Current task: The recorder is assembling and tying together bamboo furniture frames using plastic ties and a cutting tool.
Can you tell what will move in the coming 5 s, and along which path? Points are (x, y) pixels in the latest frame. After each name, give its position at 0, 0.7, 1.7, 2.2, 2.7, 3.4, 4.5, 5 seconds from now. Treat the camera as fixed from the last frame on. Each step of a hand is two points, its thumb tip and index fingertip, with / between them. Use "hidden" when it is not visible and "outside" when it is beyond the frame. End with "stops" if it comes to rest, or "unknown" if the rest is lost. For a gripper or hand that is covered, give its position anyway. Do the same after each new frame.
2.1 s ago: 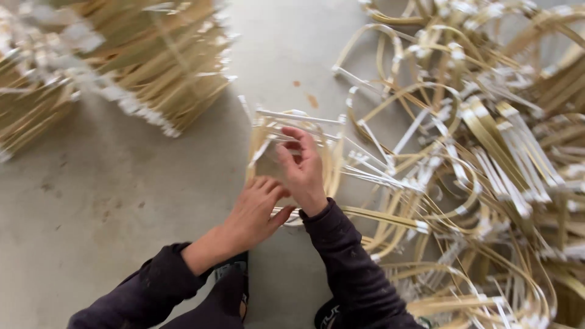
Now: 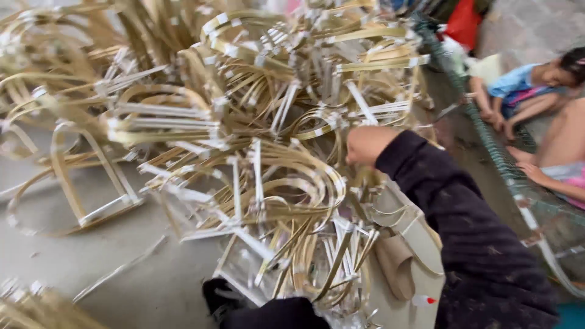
white plastic tie: (121, 269) (115, 299) (93, 324) (83, 319) (98, 298) (106, 302) (94, 313) (102, 307)
left hand: outside outside outside outside outside/(77, 324) (73, 328)/(76, 317) outside outside
right hand: (349, 161)/(364, 159) (135, 295)/(122, 286) (101, 300)/(97, 303) outside (63, 301)/(49, 304) (90, 315)/(81, 313) (76, 307)/(81, 307) (91, 302)/(92, 302)

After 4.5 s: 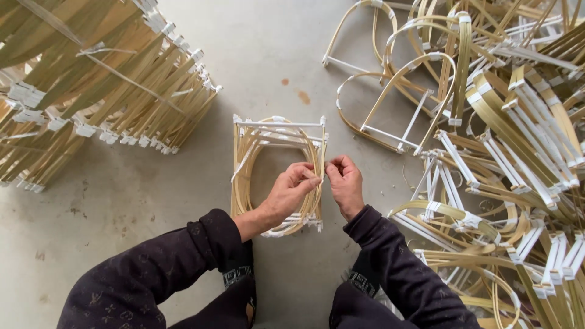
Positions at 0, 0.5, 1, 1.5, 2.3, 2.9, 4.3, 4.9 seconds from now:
bundle of stacked bamboo frames: (279, 175) (279, 175) (279, 175) (279, 175) (279, 175) (279, 175) (279, 175) (235, 201)
white plastic tie: (323, 174) (327, 176) (332, 173) (335, 170) (345, 167) (342, 161) (330, 172) hidden
left hand: (317, 182)/(317, 185) (313, 180)/(316, 184) (322, 170)/(323, 180) (324, 164)/(327, 172) (338, 181)/(334, 166) (331, 170)/(329, 172) (320, 185)/(317, 179) (187, 202)/(191, 163)
right hand: (328, 163)/(327, 166) (335, 171)/(333, 170) (345, 158)/(347, 160) (345, 168)/(344, 167) (344, 170)/(342, 168) (343, 166)/(342, 163) (339, 166)/(341, 157) (346, 172)/(344, 167)

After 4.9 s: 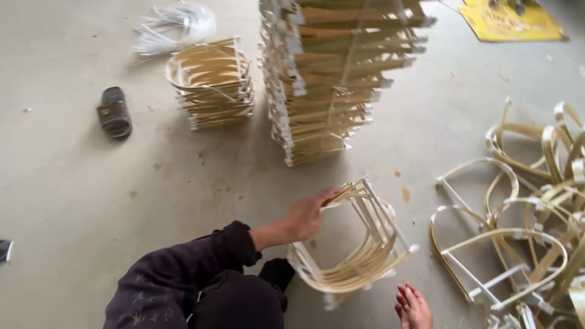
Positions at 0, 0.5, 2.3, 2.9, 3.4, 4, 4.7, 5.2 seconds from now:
bundle of stacked bamboo frames: (350, 239) (236, 192) hidden hidden hidden hidden (411, 211) (411, 211)
left hand: (317, 213)/(336, 191) (230, 157)/(244, 144) (296, 181)/(315, 168) outside outside outside outside outside
right hand: (408, 289)/(407, 284) (412, 297)/(411, 291) (444, 320)/(439, 309) outside outside outside outside outside

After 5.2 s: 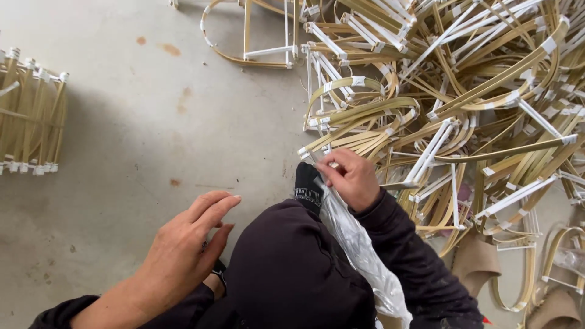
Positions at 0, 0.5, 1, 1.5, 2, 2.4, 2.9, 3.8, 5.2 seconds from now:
pair of long plastic ties: hidden (197, 130) (181, 140) (166, 124) (207, 147) (216, 145) (204, 151) (177, 147) (177, 147)
long curved plastic tie: hidden (141, 290) (145, 187) (150, 207) (140, 199) stops
arched bamboo frame: hidden (241, 25) (241, 25) (241, 25) (241, 25) (252, 29) (154, 118) (167, 157) (166, 148)
arched bamboo frame: (247, 32) (247, 32) (247, 32) (247, 32) (247, 32) (247, 32) (247, 32) (182, 40) (176, 153)
left hand: (229, 228)/(238, 197) (185, 169)/(214, 160) (147, 177)/(170, 175) (145, 137)/(149, 142) (140, 167)/(145, 171) (154, 162)/(160, 167) (146, 164)/(155, 169) (149, 179)/(143, 166) (146, 163)/(128, 154)
right hand: (322, 166)/(323, 166) (184, 121)/(178, 122) (198, 141)/(188, 132) (210, 174)/(189, 148) (278, 120)/(284, 119) (298, 44)/(317, 59) (234, 124)/(242, 130) (220, 71)/(218, 62) unknown

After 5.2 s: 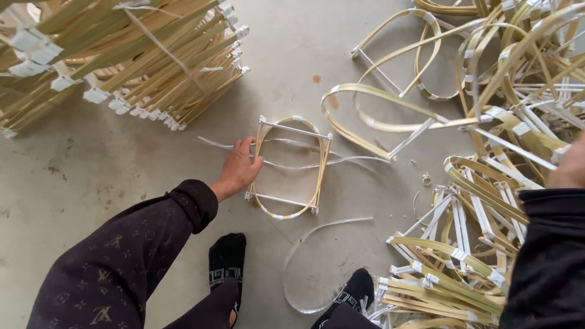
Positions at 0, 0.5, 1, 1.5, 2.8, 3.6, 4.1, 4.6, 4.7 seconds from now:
arched bamboo frame: hidden (322, 164) (272, 180) (284, 183) hidden hidden hidden hidden hidden
arched bamboo frame: hidden (347, 161) (349, 176) (310, 174) (285, 174) hidden hidden hidden hidden
arched bamboo frame: hidden (345, 82) (345, 82) (345, 82) (287, 179) (284, 175) hidden hidden hidden
arched bamboo frame: (398, 50) (398, 50) (398, 50) (398, 50) (398, 50) (410, 34) (296, 184) (292, 179) (291, 180)
arched bamboo frame: hidden hidden hidden hidden hidden hidden hidden (463, 104) (385, 115)
left hand: (261, 159)/(254, 142) (253, 142)/(268, 140) (235, 171)/(239, 148) (258, 167)/(262, 152) (241, 152)/(250, 153) (247, 161)/(251, 143) (259, 158)/(257, 146) (256, 157)/(255, 139) (255, 157)/(254, 139)

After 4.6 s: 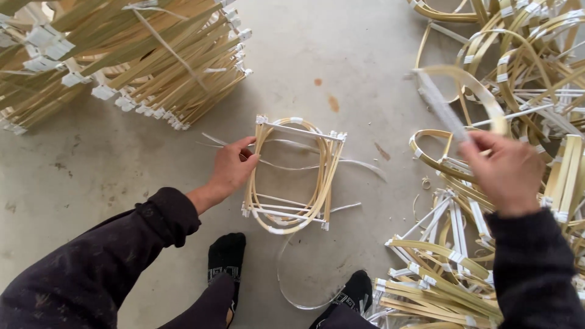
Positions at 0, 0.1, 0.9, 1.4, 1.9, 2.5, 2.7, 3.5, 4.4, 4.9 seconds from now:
arched bamboo frame: (462, 105) (386, 114) (295, 168) hidden hidden hidden hidden hidden hidden hidden
arched bamboo frame: hidden hidden (497, 125) (309, 162) (292, 170) (298, 169) hidden hidden hidden hidden
arched bamboo frame: (443, 154) (443, 154) (443, 154) (443, 154) (429, 134) (306, 157) (301, 163) (295, 162) hidden hidden
arched bamboo frame: hidden hidden hidden hidden hidden hidden hidden (532, 132) (302, 174) (308, 176)
left hand: (257, 156)/(257, 138) (257, 156)/(256, 138) (262, 157)/(262, 139) (240, 133)/(250, 136) (254, 156)/(253, 130) (246, 128)/(264, 132) (258, 143)/(269, 137) (255, 158)/(252, 135) (261, 142)/(261, 123) (257, 136)/(285, 145)
right hand: (461, 148)/(463, 143) (405, 175)/(405, 165) (495, 151)/(500, 155) (346, 119)/(346, 100) (402, 158)/(419, 140) (375, 154)/(361, 137) (356, 159)/(345, 151) (502, 166)/(512, 164) (352, 212)/(345, 190) (358, 163)/(326, 166)

